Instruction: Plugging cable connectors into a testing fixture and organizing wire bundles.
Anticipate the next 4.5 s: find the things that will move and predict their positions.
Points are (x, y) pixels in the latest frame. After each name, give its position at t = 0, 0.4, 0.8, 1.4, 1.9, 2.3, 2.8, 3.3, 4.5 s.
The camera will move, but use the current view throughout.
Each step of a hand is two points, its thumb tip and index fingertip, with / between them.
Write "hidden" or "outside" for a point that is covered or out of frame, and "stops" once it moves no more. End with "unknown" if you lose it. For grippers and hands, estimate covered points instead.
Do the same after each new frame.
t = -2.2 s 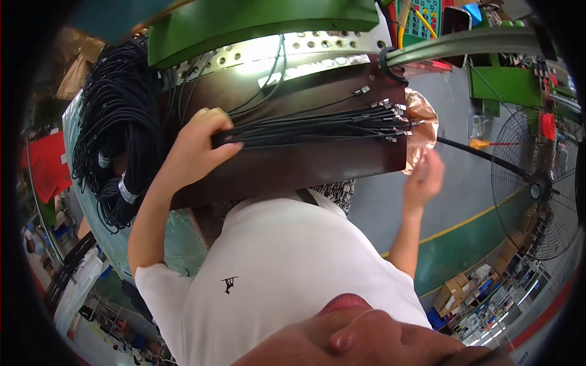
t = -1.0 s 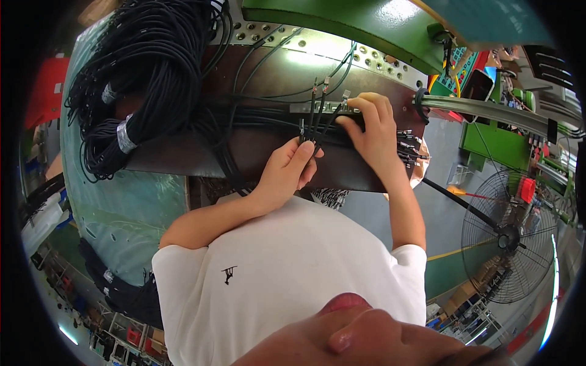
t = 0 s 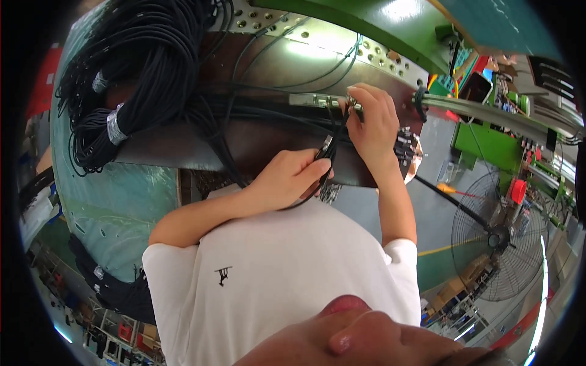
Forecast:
slotted metal fixture bar: (341, 102) (339, 102) (339, 100) (334, 102) (337, 102) (333, 102) (331, 104) (331, 104) (346, 13)
slotted metal fixture bar: hidden hidden hidden hidden hidden hidden hidden (341, 8) (334, 59)
bunch of four black cables: (293, 69) (293, 69) (293, 69) (293, 69) (293, 69) (293, 69) (325, 53) (335, 77) hidden
bunch of four black cables: (326, 160) (316, 163) (324, 158) (333, 163) (339, 156) (350, 157) (341, 163) (341, 163) (314, 58)
left hand: (325, 162)/(324, 179) (305, 148)/(306, 167) (328, 150)/(318, 171) (312, 116)/(318, 138) (336, 151)/(332, 171) (350, 180)/(354, 167) (342, 1)/(348, 10) (350, 62)/(360, 81) outside/(353, 4)
right hand: (350, 101)/(356, 90) (338, 105)/(340, 101) (351, 105)/(351, 94) (353, 110)/(358, 108) (363, 118)/(366, 109) (364, 114)/(368, 107) (395, 28)/(395, 19) (349, 21)/(357, 15) (363, 6)/(363, 6)

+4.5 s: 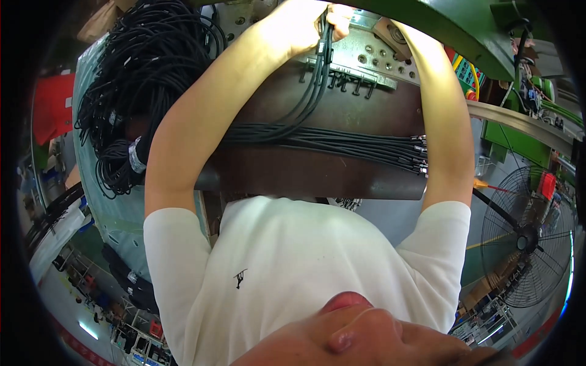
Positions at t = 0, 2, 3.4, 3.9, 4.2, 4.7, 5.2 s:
slotted metal fixture bar: (353, 17) (330, 13) hidden hidden hidden hidden hidden
slotted metal fixture bar: (348, 72) (348, 72) (348, 72) (348, 72) (348, 72) (348, 72) (345, 120)
bundle of black cables with metal plugs: (325, 141) (325, 141) (328, 135) (346, 138) (322, 135) (278, 131) (278, 131)
bunch of four black cables: (320, 73) (336, 85) stops
bunch of four black cables: hidden hidden hidden hidden (415, 151) (328, 139) (325, 142)
black branched plastic sprue: (341, 81) (341, 81) (369, 96) hidden hidden hidden hidden
left hand: outside/(352, 11) (232, 176)/(228, 165) (302, 157)/(300, 116) (274, 138)/(267, 133) (414, 162)/(397, 166) (337, 143)/(345, 150) (326, 147)/(335, 162)
right hand: (367, 9)/(367, 9) (391, 189)/(393, 183) (389, 115)/(404, 99) (393, 174)/(397, 170) (405, 178)/(404, 171) (364, 120)/(353, 105) (364, 135)/(361, 120)

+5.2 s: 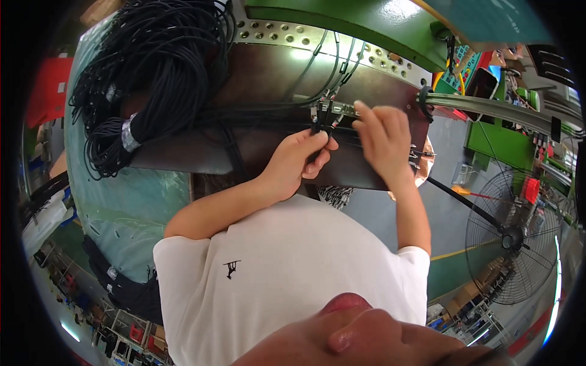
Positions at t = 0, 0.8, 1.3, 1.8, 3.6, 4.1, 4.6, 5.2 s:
slotted metal fixture bar: (329, 10) (329, 10) (329, 10) (329, 10) (329, 10) (329, 10) (362, 18) (341, 50)
bunch of four black cables: (331, 73) (331, 73) (331, 73) (331, 73) (331, 73) (349, 53) (313, 53) hidden
bunch of four black cables: (320, 130) (321, 141) (311, 161) (340, 155) (340, 159) (340, 164) stops
left hand: (322, 135)/(330, 149) (316, 130)/(329, 144) (277, 128)/(296, 138) (331, 160)/(335, 176) (318, 76)/(323, 70) (361, 20)/(377, 37) (304, 42)/(303, 67) (110, 33)/(105, 45)
right hand: (357, 126)/(356, 110) (349, 109)/(349, 101) (346, 111)/(348, 108) (366, 106)/(370, 100) (368, 123)/(378, 120) (396, 20)/(391, 21) (382, 39)/(390, 39) (395, 96)/(404, 82)

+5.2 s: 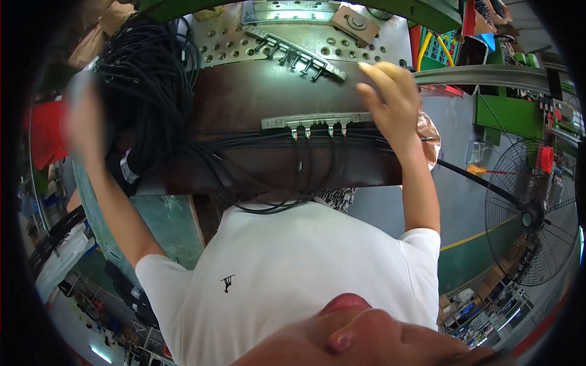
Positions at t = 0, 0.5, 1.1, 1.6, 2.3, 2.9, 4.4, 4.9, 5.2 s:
slotted metal fixture bar: (318, 120) (316, 123) (338, 75) (354, 45) (351, 40) (298, 101) (302, 15) stops
yellow-handled cutting pliers: (434, 46) (437, 44) (370, 140) (347, 139) (342, 136) (452, 51) (432, 51) stops
bunch of four black cables: (317, 174) (318, 174) (302, 163) (308, 156) (300, 165) (299, 170) (298, 71) (303, 71) (302, 74)
left hand: (87, 85)/(88, 95) (266, 137)/(264, 118) (345, 93)/(347, 58) (354, 75)/(332, 46) (352, 62)/(333, 20) (237, 94)/(248, 81) (265, 3)/(264, 3) (276, 9)/(270, 5) (261, 21)/(252, 15)
right hand: (368, 85)/(374, 68) (451, 51)/(452, 42) (375, 151)/(379, 114) (365, 158)/(362, 121) (358, 149)/(357, 117) (441, 54)/(453, 47) (329, 15)/(332, 14) (329, 8)/(342, 0) (335, 8)/(347, 2)

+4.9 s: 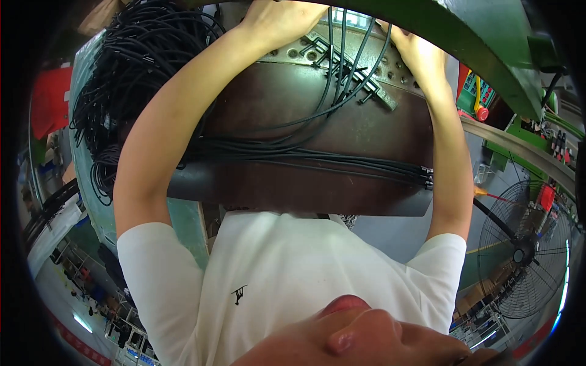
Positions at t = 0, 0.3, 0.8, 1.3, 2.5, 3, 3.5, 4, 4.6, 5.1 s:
slotted metal fixture bar: (353, 70) (353, 70) (353, 70) (353, 70) (353, 70) (365, 93) (375, 115) (377, 123) stops
slotted metal fixture bar: (350, 18) (347, 16) (332, 15) hidden hidden hidden hidden hidden hidden hidden
bundle of black cables with metal plugs: (330, 160) (330, 160) (330, 160) (330, 160) (330, 160) (330, 160) (330, 160) (363, 159) (374, 162) (422, 184)
bunch of four black cables: (342, 82) (339, 84) (324, 101) stops
black branched plastic sprue: (344, 73) (344, 73) (344, 73) (344, 73) (344, 73) (348, 73) (392, 77) hidden hidden hidden
left hand: (326, 8)/(318, 1) (304, 17)/(293, 8) (227, 196)/(226, 190) (234, 180)/(233, 168) (244, 204)/(244, 191) (372, 187)/(382, 153) (322, 98)/(321, 83) (287, 159)/(284, 150) (313, 160)/(324, 154) (415, 200)/(404, 205)
right hand: (383, 20)/(397, 14) (388, 20)/(400, 15) (389, 205)/(397, 196) (387, 191)/(390, 188) (403, 190)/(413, 181) (343, 92)/(366, 61) (410, 90)/(408, 83) (401, 207)/(408, 198) (390, 195)/(393, 186) (419, 203)/(417, 194)

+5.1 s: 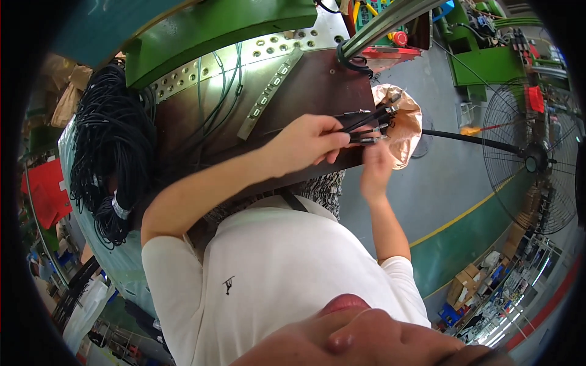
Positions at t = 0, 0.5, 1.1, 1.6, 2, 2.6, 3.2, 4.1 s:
slotted metal fixture bar: (270, 92) (266, 102) (263, 118) (259, 119) (267, 121) (256, 126) (271, 120) (264, 124)
bunch of four black cables: hidden (261, 143) (250, 155) (244, 173) (256, 177) (251, 178) (272, 178) (274, 197)
left hand: (347, 139)/(341, 150) (271, 149)/(286, 146) (254, 153)/(270, 157) (240, 158)/(260, 166) (245, 166)/(267, 171) (249, 143)/(278, 157) (258, 206)/(266, 218) (291, 162)/(307, 186)
right hand: (362, 144)/(356, 137) (277, 122)/(268, 103) (273, 127)/(260, 121) (259, 125)/(247, 117) (269, 127)/(267, 121) (274, 135)/(262, 122) (296, 126)/(295, 123) (293, 156)/(294, 140)

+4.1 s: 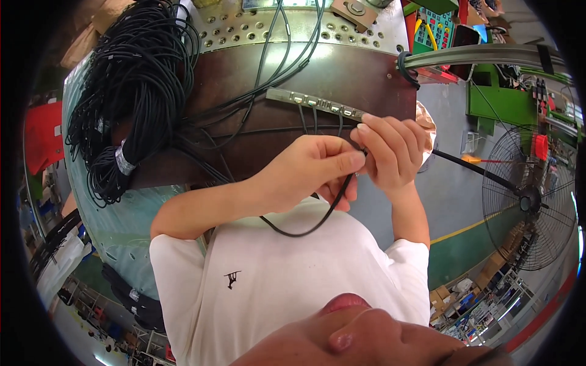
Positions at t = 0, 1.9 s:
slotted metal fixture bar: (286, 3) outside
bunch of four black cables: (334, 178) (325, 160)
left hand: (356, 148)/(359, 174) (297, 40)/(322, 59)
right hand: (355, 143)/(362, 128) outside

